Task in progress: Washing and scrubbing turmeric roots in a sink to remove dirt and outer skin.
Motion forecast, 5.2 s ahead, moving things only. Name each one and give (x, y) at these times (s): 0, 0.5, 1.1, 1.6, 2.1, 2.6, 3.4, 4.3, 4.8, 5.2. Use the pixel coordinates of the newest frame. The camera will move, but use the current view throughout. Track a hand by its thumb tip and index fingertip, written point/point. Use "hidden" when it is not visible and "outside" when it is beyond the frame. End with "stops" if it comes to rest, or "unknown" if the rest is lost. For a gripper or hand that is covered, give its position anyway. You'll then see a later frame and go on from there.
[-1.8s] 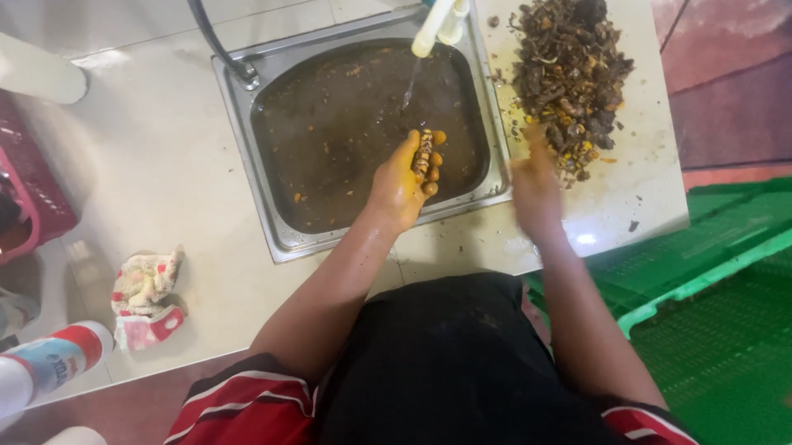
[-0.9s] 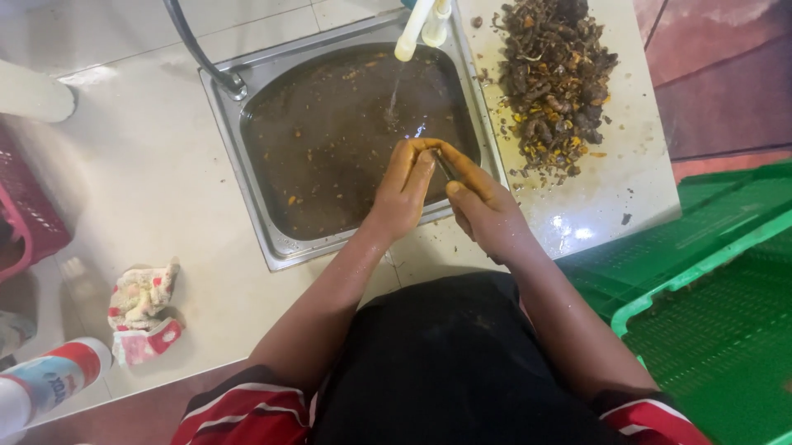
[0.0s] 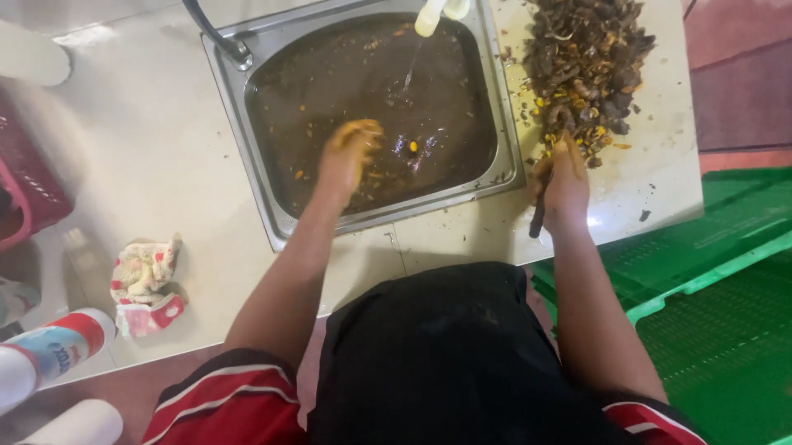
dark-handled knife: (544, 188) (530, 200) (525, 209) (469, 175) (471, 173) (573, 168) (461, 178) (564, 175) (465, 180) (487, 173)
knobby brown turmeric root: hidden hidden (401, 154) (429, 164) (449, 166) (440, 157) (441, 160) (439, 156) (450, 159) (454, 167)
left hand: (370, 132)/(374, 125) (438, 161)/(385, 135) (425, 159)/(407, 151) (442, 167)/(445, 154) (453, 179)/(453, 169) (432, 153)/(445, 135) (447, 158)/(452, 128) (437, 159)/(438, 118) (451, 164)/(456, 126) (452, 171)/(459, 138)
right hand: (564, 147)/(561, 134) (550, 160)/(533, 152) (544, 162)/(529, 155) (464, 189)/(466, 145) (469, 179)/(459, 153) (569, 142)/(595, 122) (458, 193)/(454, 142) (571, 155)/(589, 109) (467, 188)/(469, 137) (487, 174)/(478, 139)

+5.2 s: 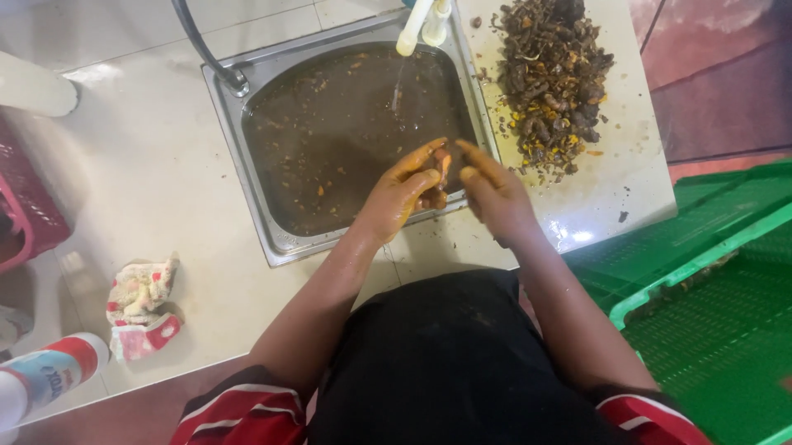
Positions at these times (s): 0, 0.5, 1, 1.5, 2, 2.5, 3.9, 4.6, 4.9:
dark-handled knife: (470, 174) (530, 171) (454, 187) (467, 176) (524, 171) (442, 199) (459, 197) (504, 202) (500, 184)
knobby brown turmeric root: (439, 171) (427, 174) (424, 176) (430, 178) (412, 173) (414, 158) (422, 159) (425, 166) (417, 167)
left hand: (438, 174)/(443, 145) (423, 154)/(425, 147) (424, 147)/(433, 162) (423, 153)/(433, 165) (409, 138)/(413, 132) (392, 123)/(438, 127) (403, 132)/(434, 140) (402, 138)/(432, 143) (397, 134)/(424, 151)
right hand: (470, 174)/(460, 144) (519, 158)/(541, 119) (443, 191)/(442, 150) (460, 180)/(453, 146) (512, 165)/(526, 126) (431, 204)/(419, 167) (446, 205)/(442, 165) (494, 177)/(499, 154) (488, 182)/(493, 150)

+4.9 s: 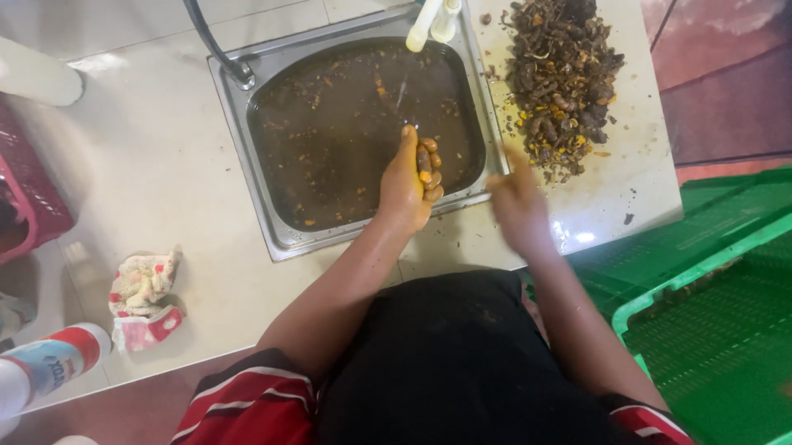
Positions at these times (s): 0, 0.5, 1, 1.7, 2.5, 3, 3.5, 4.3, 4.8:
dark-handled knife: (509, 183) (448, 196) (459, 213) (518, 198) (506, 186) (460, 213) (427, 236) (399, 232) (418, 213)
knobby brown turmeric root: (424, 164) (436, 168) (444, 178) (420, 176) (434, 178) (425, 188) (405, 206) (380, 220) (375, 200)
left hand: (405, 130)/(432, 147) (417, 132)/(433, 155) (426, 152)/(438, 169) (405, 137)/(435, 157) (422, 139)/(438, 158) (418, 142)/(433, 170) (396, 159)/(408, 188) (379, 179)/(387, 208) (374, 165)/(382, 179)
right hand: (497, 180)/(503, 148) (450, 202)/(444, 161) (458, 193)/(450, 174) (516, 175)/(530, 137) (498, 180)/(501, 155) (447, 218)/(448, 171) (418, 239)/(413, 194) (394, 233)/(387, 204) (407, 212)/(410, 173)

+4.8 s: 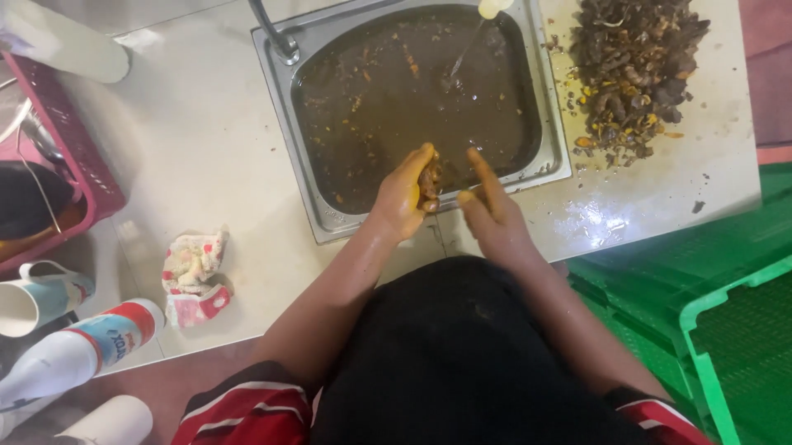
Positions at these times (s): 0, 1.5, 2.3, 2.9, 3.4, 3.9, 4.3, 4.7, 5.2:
dark-handled knife: (479, 198) (534, 200) (598, 160) (603, 160) (608, 168) (606, 169) (608, 169) (604, 169) (592, 169)
knobby brown turmeric root: (429, 183) (460, 179) hidden hidden hidden hidden hidden hidden hidden
bunch of wet turmeric roots: hidden hidden hidden hidden (445, 162) (454, 152) (451, 148) (457, 142) hidden
left hand: (430, 146)/(437, 160) (462, 144)/(473, 159) (364, 113)/(364, 125) (385, 130)/(383, 134) (420, 119)/(421, 127) (446, 103)/(446, 119) (452, 105)/(432, 109) (447, 147)/(438, 135) (439, 133)/(439, 131)
right hand: (468, 197)/(472, 155) (528, 180)/(534, 135) (585, 152)/(580, 134) (591, 149)/(586, 135) (596, 158)/(588, 146) (596, 158)/(588, 146) (597, 157)/(589, 146) (595, 156)/(587, 145) (589, 154)/(583, 142)

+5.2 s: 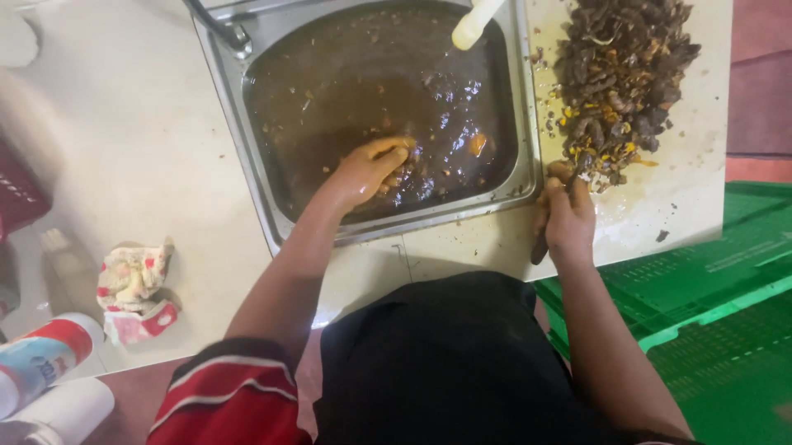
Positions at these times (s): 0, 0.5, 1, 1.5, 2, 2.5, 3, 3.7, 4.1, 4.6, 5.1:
dark-handled knife: (559, 200) (494, 192) (509, 193) (504, 194) (508, 195) (504, 192) (471, 201) (466, 193) (489, 225) (557, 205) (469, 199)
small turmeric root cluster: (398, 167) (475, 160) (458, 174) (472, 182) (465, 182) (444, 178) (447, 181) (450, 179) stops
left hand: (404, 152)/(405, 145) (455, 160)/(459, 161) (448, 169)/(457, 163) (455, 174)/(465, 171) (454, 183)/(463, 166) (433, 167)/(453, 154) (440, 172)/(461, 161) (440, 173)/(461, 163) (440, 175)/(459, 155) (434, 172)/(453, 150) (449, 185)/(458, 158)
right hand: (558, 185)/(554, 170) (459, 175)/(468, 186) (468, 184)/(493, 141) (469, 183)/(469, 169) (472, 182)/(472, 172) (494, 192)/(496, 143) (461, 202)/(465, 160) (460, 195)/(456, 162) (490, 187)/(483, 153) (550, 184)/(580, 126) (463, 203)/(459, 162)

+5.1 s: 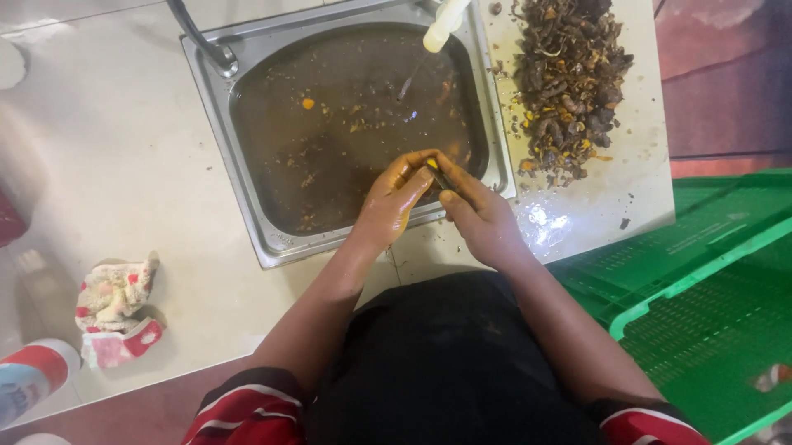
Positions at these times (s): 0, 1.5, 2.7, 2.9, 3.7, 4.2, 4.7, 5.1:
dark-handled knife: (450, 187) (463, 182) (533, 173) (480, 185) (458, 184) (477, 209) (488, 190) (454, 198)
left hand: (431, 178)/(437, 155) (423, 159)/(439, 152) (420, 164)/(440, 154) (433, 158)/(449, 151) (437, 164)/(452, 150) (431, 167)/(450, 156) (429, 167)/(445, 153) (430, 177)/(446, 161)
right hand: (446, 190)/(439, 154) (453, 188)/(455, 141) (531, 163)/(535, 129) (473, 186)/(475, 145) (451, 185)/(451, 160) (474, 181)/(468, 169) (483, 189)/(479, 152) (451, 201)/(448, 162)

